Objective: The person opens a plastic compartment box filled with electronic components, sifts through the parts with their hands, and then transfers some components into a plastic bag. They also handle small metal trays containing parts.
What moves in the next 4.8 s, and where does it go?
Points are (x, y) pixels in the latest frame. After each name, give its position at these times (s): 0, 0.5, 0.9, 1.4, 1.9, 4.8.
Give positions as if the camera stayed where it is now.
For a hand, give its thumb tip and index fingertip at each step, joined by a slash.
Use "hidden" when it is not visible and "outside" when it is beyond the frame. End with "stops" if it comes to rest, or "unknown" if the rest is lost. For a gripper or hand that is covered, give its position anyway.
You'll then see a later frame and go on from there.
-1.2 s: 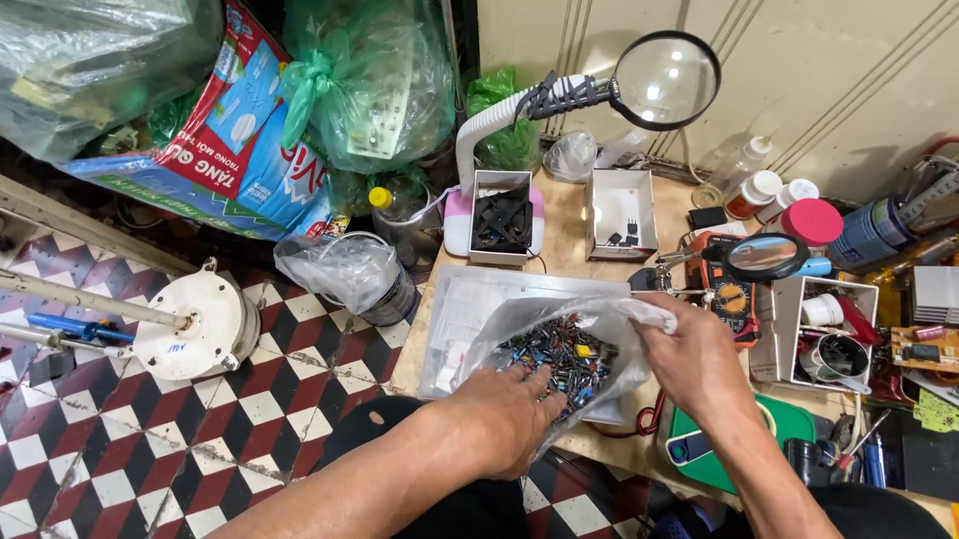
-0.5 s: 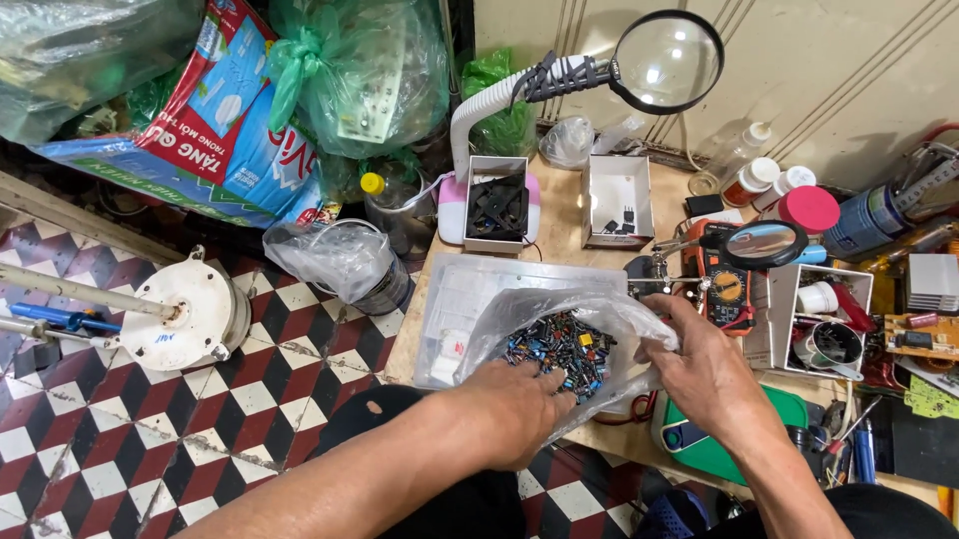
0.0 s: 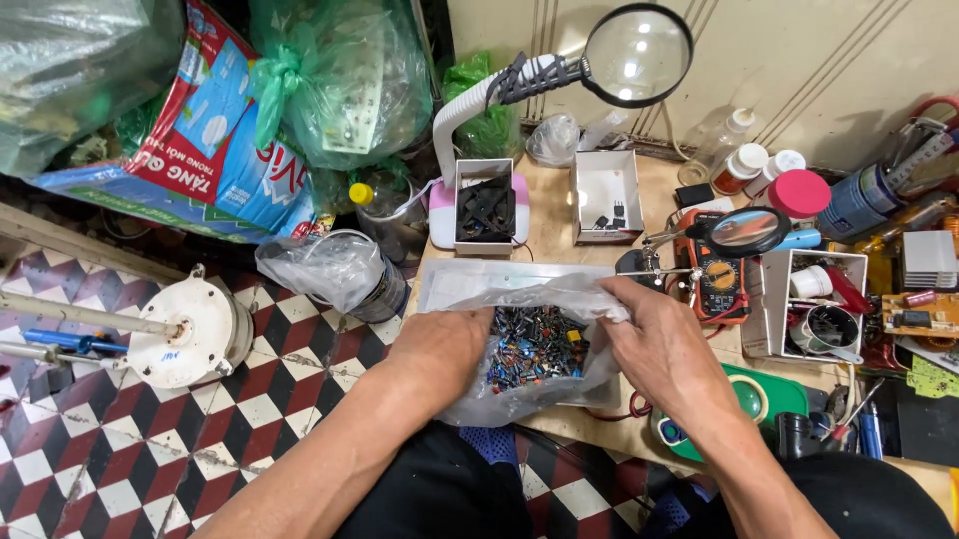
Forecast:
clear plastic bag of electronic components: (532, 349) (530, 342) (531, 340) (530, 337) (571, 338) (608, 198)
left hand: (457, 362)/(479, 326) (471, 370)/(474, 331) (487, 377)/(505, 326) (506, 390)/(535, 322) (541, 361)/(534, 363) (571, 198)/(595, 180)
right hand: (601, 309)/(575, 295) (615, 303)/(574, 282) (620, 306)/(574, 274) (617, 296)/(578, 259) (547, 362)/(528, 301) (593, 370)/(595, 319)

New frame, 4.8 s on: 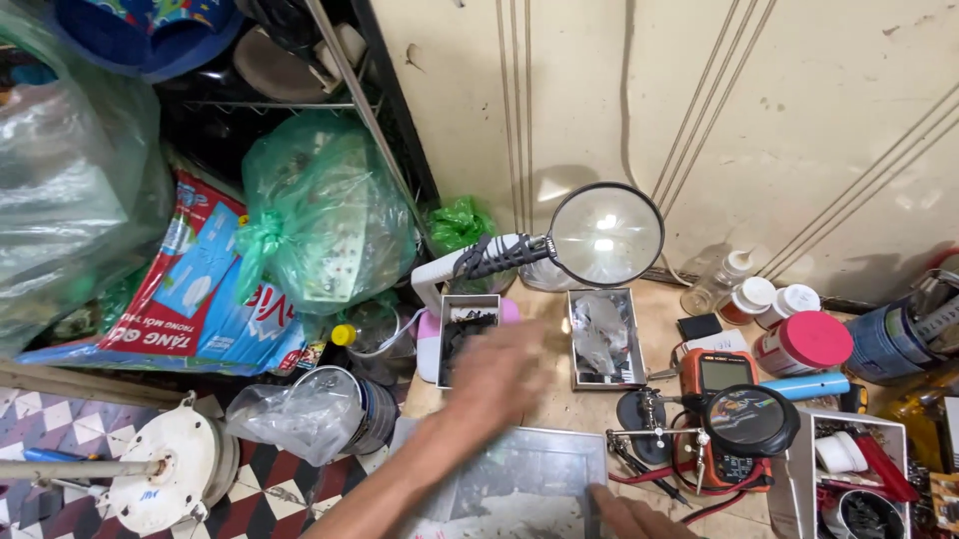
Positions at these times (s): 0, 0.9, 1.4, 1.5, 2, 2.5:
black cooling fan: (465, 341) (389, 389) (458, 491) (457, 493) (455, 498) (362, 433)
small white tray with circuit board: (469, 332) (469, 332) (467, 345) (467, 346) (483, 344) (537, 442)
left hand: (545, 365)/(570, 349) (414, 443)/(359, 331) (463, 526)/(468, 440) (463, 538)/(468, 441) (455, 537)/(462, 446) (378, 482)/(321, 379)
right hand: outside/(586, 485) (577, 424)/(579, 412) (480, 377)/(500, 363) (483, 379)/(502, 364) (524, 371)/(518, 398) (589, 487)/(597, 503)

